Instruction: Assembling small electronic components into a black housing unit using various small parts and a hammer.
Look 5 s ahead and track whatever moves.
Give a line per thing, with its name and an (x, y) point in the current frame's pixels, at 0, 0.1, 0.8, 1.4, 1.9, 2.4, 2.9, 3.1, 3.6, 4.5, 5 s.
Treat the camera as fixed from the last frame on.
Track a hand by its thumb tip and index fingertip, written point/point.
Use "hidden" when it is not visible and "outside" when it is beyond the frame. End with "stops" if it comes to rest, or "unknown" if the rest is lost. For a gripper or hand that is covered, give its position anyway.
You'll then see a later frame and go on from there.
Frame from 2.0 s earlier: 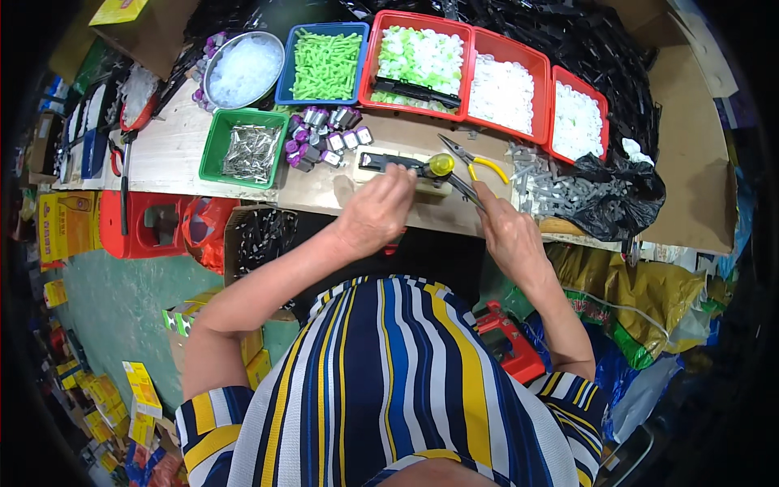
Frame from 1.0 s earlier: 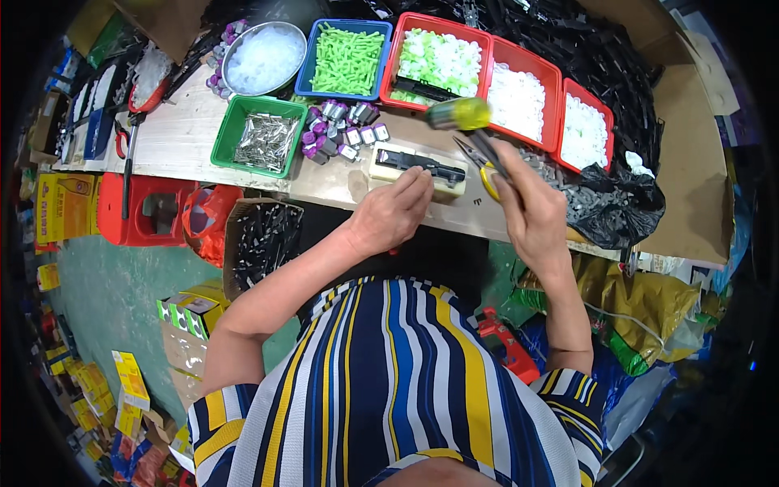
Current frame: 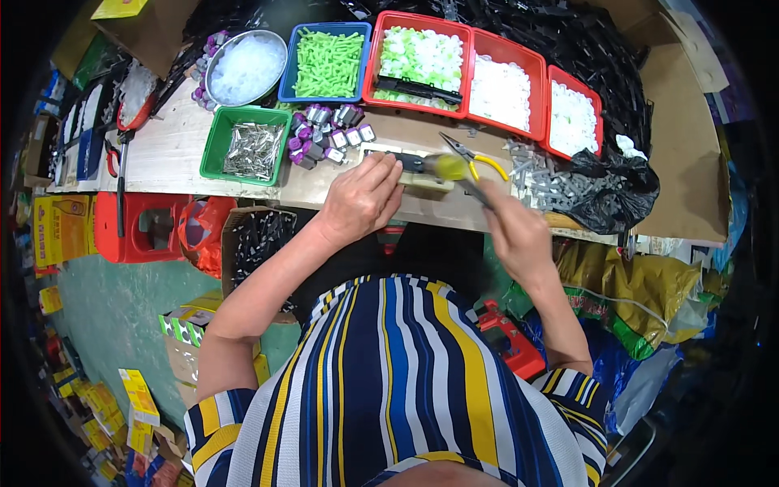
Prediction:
small mallet with yellow face and black handle: (476, 192) (470, 196) (532, 111) (530, 121) stops
yellow-handled pliers: (472, 158) (472, 158) (472, 158) (475, 165) (499, 180) (480, 188) (475, 195) (473, 202) (456, 238) (480, 161) (480, 161)
black plastic housing: (408, 163) (410, 162) (419, 166) (422, 161) (416, 148) (417, 166) (416, 178) (408, 188) (395, 248) hidden hidden
black plastic housing: (419, 90) (419, 90) (419, 90) (419, 90) (419, 90) (419, 90) (419, 90) (419, 90) (419, 90) (416, 89) (414, 164)
left hand: (395, 189)/(401, 165) (401, 188)/(405, 164) (419, 178)/(421, 157) (433, 170)/(432, 142) (434, 157)/(426, 142) (437, 182)/(443, 149) (430, 193)/(435, 163) (426, 200)/(428, 181) (404, 254)/(418, 261) (351, 206)/(350, 195) (311, 162)/(316, 145)
right hand: (486, 211)/(479, 183) (486, 209)/(479, 184) (532, 118)/(537, 107) (481, 190)/(489, 179) (501, 205)/(485, 187) (487, 210)/(479, 186) (482, 210)/(479, 198) (483, 214)/(484, 206) (467, 243)/(462, 233) (439, 102)/(443, 94) (442, 179)/(444, 172)

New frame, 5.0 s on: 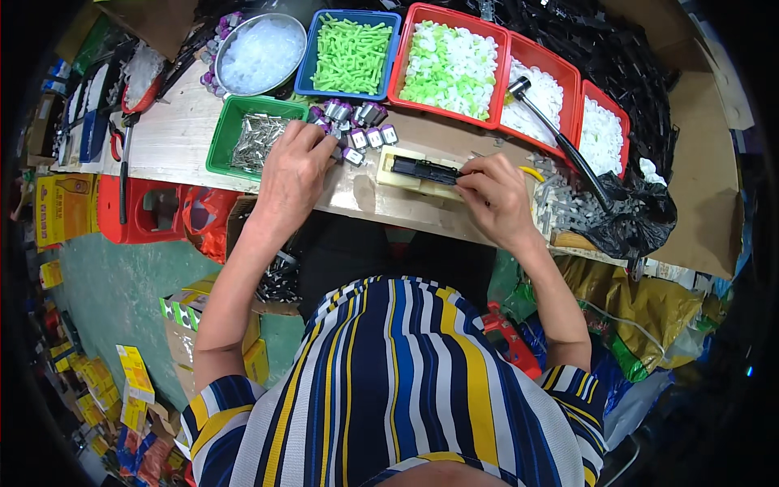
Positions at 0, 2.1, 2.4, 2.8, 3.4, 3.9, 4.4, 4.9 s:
black plastic housing: (436, 172) (421, 171) stops
green plastic gear: hidden hidden hidden hidden hidden (450, 82) (422, 103) (398, 150)
thin metal axle pin: hidden hidden hidden hidden hidden hidden (285, 130) (382, 162)
left hand: (325, 161)/(332, 144) (380, 182)/(382, 159) (393, 187)/(394, 166) (391, 186)/(395, 164) (274, 142)/(272, 128) (274, 141)/(271, 136) (285, 140)/(286, 134) (375, 169)/(374, 161)
right hand: (463, 189)/(466, 184) (402, 177)/(404, 161) (406, 175)/(404, 157) (412, 171)/(410, 153) (454, 82)/(461, 77) (453, 82)/(459, 72) (422, 110)/(422, 98) (409, 163)/(402, 149)

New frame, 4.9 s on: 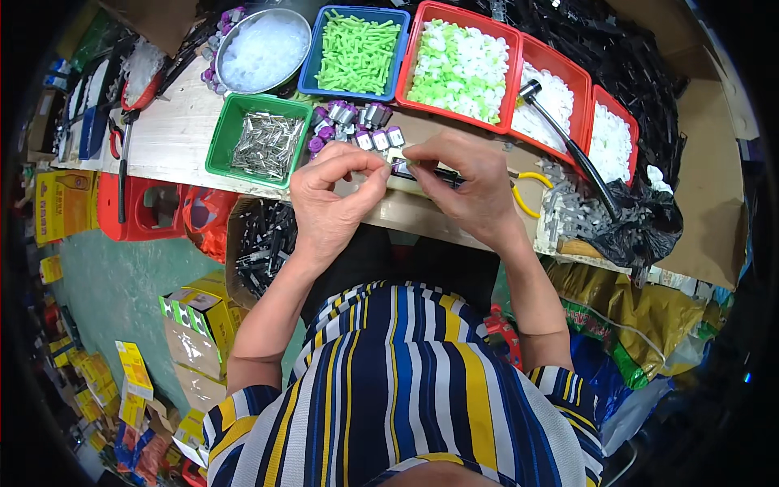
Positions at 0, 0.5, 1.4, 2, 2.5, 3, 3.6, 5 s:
green plastic gear: (407, 153) (399, 160) (403, 184) (423, 182) (425, 176) stops
thin metal axle pin: (389, 166) (390, 170) (406, 182) hidden hidden hidden hidden hidden
left hand: (382, 173)/(382, 165) (381, 177)/(378, 171) (404, 196)/(396, 176) (419, 204)/(415, 168) (415, 204)/(421, 180) (417, 205)/(426, 182) (415, 198)/(420, 178) (417, 198)/(427, 180)
right hand: (417, 167)/(411, 153) (413, 175)/(406, 161) (421, 185)/(424, 175) (431, 190)/(431, 178) (435, 176)/(436, 167) stops

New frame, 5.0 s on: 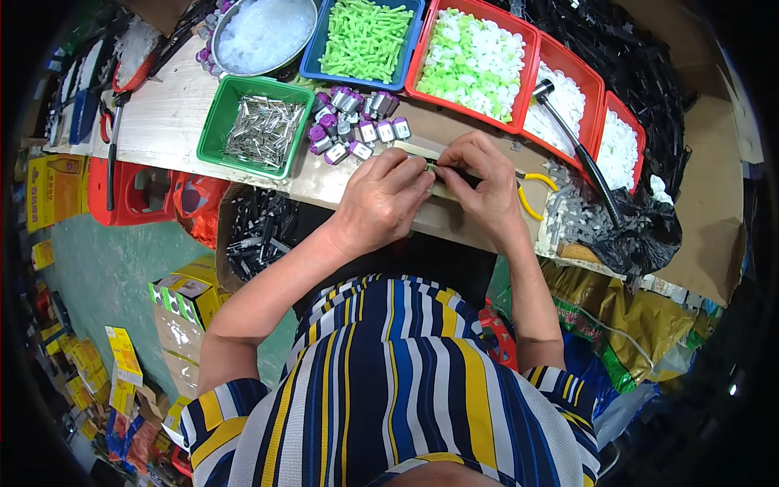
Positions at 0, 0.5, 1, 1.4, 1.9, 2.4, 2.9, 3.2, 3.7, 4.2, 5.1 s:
thin metal axle pin: hidden hidden hidden hidden hidden hidden (312, 131) (387, 151) (457, 180) (444, 179) (445, 186)
white plastic gear: hidden hidden hidden hidden hidden hidden hidden (526, 109) (471, 160) (445, 171) (445, 190)
left hand: (420, 193)/(432, 175) (421, 189)/(431, 175) (398, 188)/(409, 171) (353, 170)/(361, 155) (269, 133)/(261, 118) (263, 125)/(260, 118) (303, 135)/(299, 131) (374, 154)/(373, 149) (442, 187)/(449, 177) (428, 190)/(434, 180) (438, 184)/(437, 179)
right hand: (446, 171)/(447, 161) (447, 166)/(446, 159) (441, 169)/(448, 157) (438, 165)/(448, 156) (540, 123)/(542, 116) (550, 118)/(550, 117) (531, 120)/(530, 110) (533, 114)/(535, 105) (473, 162)/(474, 158) (448, 179)/(453, 175) (455, 187)/(448, 177)

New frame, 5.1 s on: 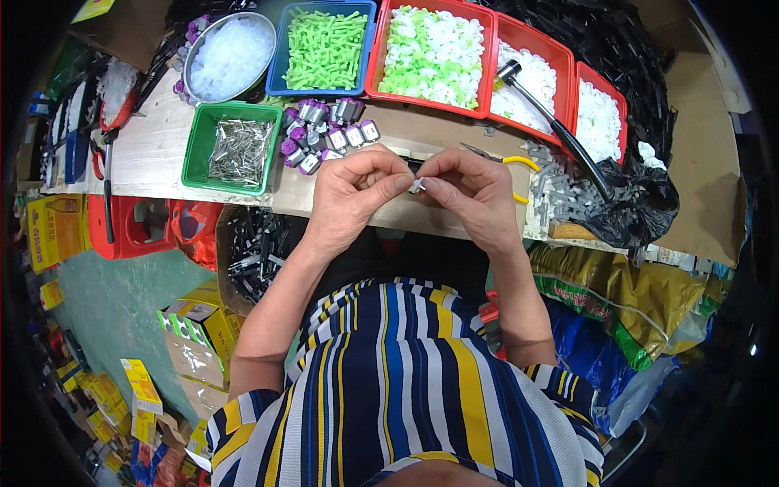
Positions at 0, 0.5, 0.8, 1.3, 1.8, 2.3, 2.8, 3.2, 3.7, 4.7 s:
white plastic gear: (416, 185) (416, 183) (412, 173) (411, 170) hidden hidden hidden hidden hidden hidden
thin metal axle pin: hidden hidden hidden hidden hidden hidden hidden hidden (234, 132) (394, 172)
white plastic gear: hidden hidden hidden hidden hidden hidden hidden hidden (588, 127) (403, 176)
left hand: (408, 180)/(407, 176) (413, 197)/(409, 162) (402, 197)/(397, 162) (399, 201)/(408, 179) (394, 200)/(405, 176) (400, 200)/(407, 180) (235, 146)/(231, 132) (237, 142)/(233, 137) (230, 137)/(226, 132) (390, 180)/(392, 163)
right hand: (425, 181)/(419, 172) (424, 187)/(426, 178) (426, 176)/(425, 169) (424, 178)/(422, 169) (428, 182)/(420, 166) (568, 121)/(564, 113) (583, 127)/(580, 116) (579, 128)/(578, 118) (590, 129)/(586, 119) (410, 177)/(397, 167)

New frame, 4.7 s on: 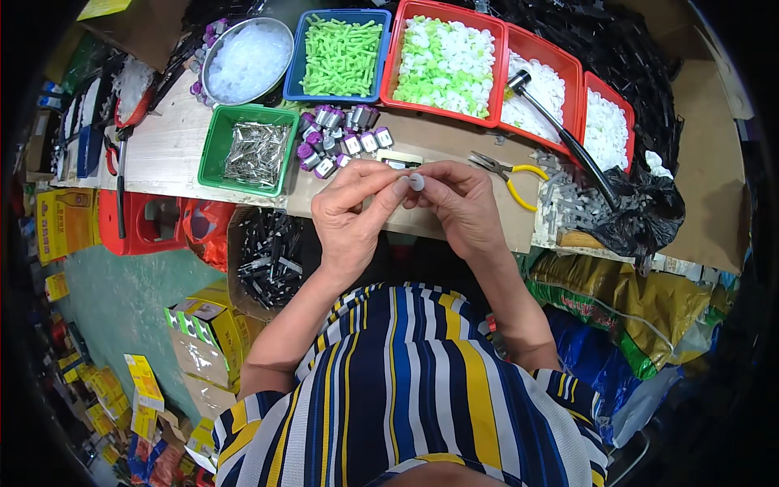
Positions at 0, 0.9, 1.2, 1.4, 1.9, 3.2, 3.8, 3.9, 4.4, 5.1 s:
thin metal axle pin: (408, 178) (414, 185) (410, 192) (414, 192) (420, 191) (432, 178) (429, 176) (428, 176) hidden hidden
white plastic gear: (416, 181) (419, 187) (413, 191) (415, 188) (421, 195) (432, 178) (428, 177) (428, 178) (422, 176) (430, 177)
left hand: (403, 185)/(406, 169) (405, 199)/(406, 181) (405, 204)/(406, 195) (404, 199)/(408, 196) (412, 212)/(405, 186) (417, 208)/(422, 181) (420, 209)/(428, 184) (420, 209)/(428, 185) (403, 203)/(421, 183) (408, 189)/(415, 169)
right hand: (423, 183)/(410, 173) (425, 188)/(417, 176) (418, 195)/(417, 180) (429, 200)/(430, 184) (433, 203)/(432, 193) (447, 181)/(445, 172) (446, 181)/(440, 167) (447, 184)/(439, 170) (448, 200)/(435, 175) (544, 205)/(548, 193)

